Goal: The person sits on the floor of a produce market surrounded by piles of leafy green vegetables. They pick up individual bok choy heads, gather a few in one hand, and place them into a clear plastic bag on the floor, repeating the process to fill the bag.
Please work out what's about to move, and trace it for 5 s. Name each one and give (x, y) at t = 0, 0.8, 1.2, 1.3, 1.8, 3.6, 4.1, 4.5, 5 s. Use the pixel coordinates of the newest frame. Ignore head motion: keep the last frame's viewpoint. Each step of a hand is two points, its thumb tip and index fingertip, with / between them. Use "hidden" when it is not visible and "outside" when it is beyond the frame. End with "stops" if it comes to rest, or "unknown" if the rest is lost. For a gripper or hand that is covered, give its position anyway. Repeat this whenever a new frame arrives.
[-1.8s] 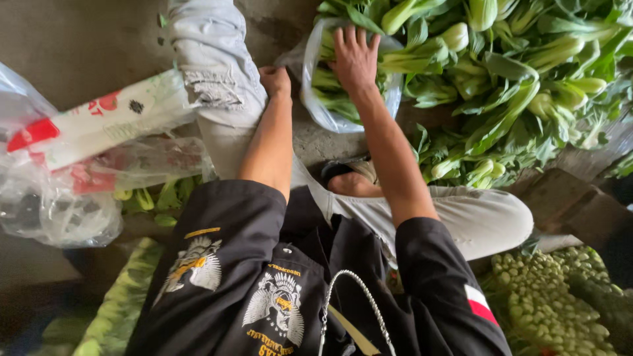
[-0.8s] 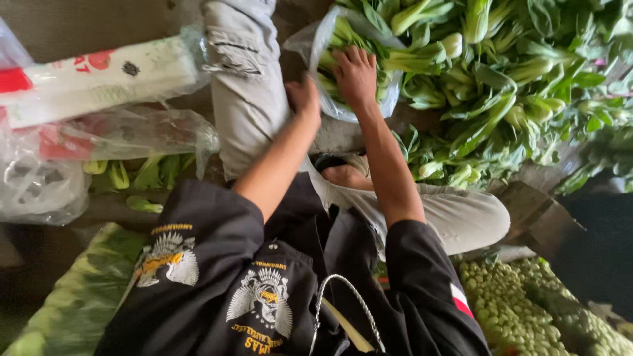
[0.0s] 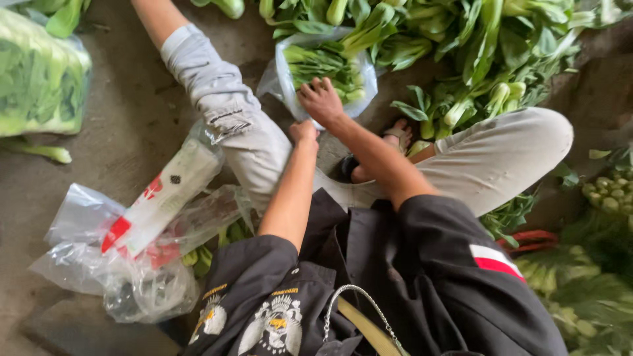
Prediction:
clear plastic bag of bok choy, open: (322, 75) (320, 84) (328, 84) (329, 84) (325, 84) (329, 85) (339, 113) (339, 113) (322, 77)
slender bok choy head: (371, 31) (371, 31) (371, 31) (371, 31) hidden hidden hidden hidden (385, 86)
left hand: (313, 107)/(311, 103) (268, 82)/(269, 78) (254, 72)/(247, 71) (275, 68)/(262, 56) (336, 101)/(334, 89) (318, 85)/(305, 72) outside (426, 180)/(444, 168) (363, 80)/(371, 55)
right hand: (294, 91)/(286, 78) (365, 70)/(375, 66) (365, 77)/(379, 69) (369, 77)/(384, 70) (370, 60)/(359, 37) unknown

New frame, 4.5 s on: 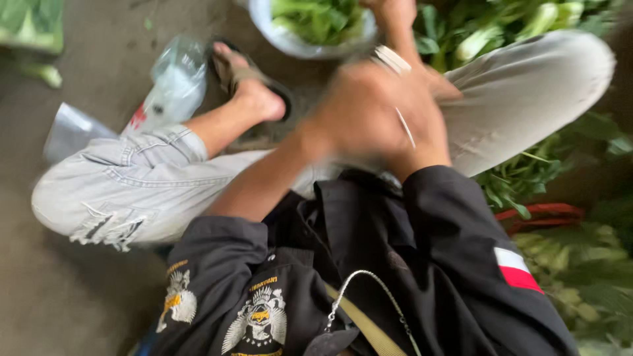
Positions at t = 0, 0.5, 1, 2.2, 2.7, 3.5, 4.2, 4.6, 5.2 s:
clear plastic bag of bok choy, open: (312, 20) outside outside stops
slender bok choy head: hidden (390, 4) (409, 2) outside outside (344, 14) (307, 24) outside outside
large bok choy head: hidden (429, 89) (429, 89) (466, 84) (537, 49) outside outside outside outside
left hand: (399, 112)/(421, 95) outside (356, 7)/outside outside outside (372, 29)/outside (316, 25)/outside (323, 9)/outside outside

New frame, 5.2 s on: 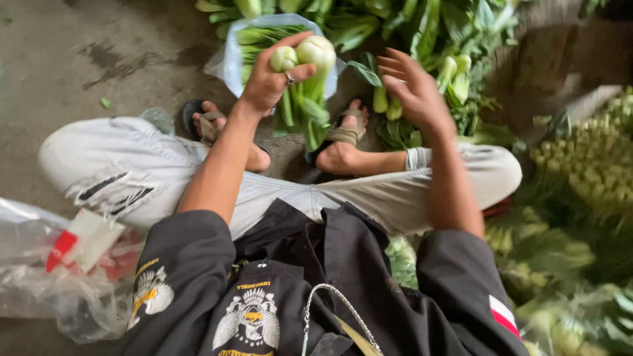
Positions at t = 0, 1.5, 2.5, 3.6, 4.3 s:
slender bok choy head: (285, 65) hidden outside hidden (208, 10)
large bok choy head: (314, 65) (241, 42) outside outside outside
medium bok choy head: hidden hidden outside (247, 9) (236, 50)
left hand: (312, 72)/(314, 44) (264, 46)/(253, 35) outside outside (176, 33)/outside
right hand: (392, 86)/(394, 61) (289, 129)/(281, 82) outside outside (233, 85)/(238, 11)

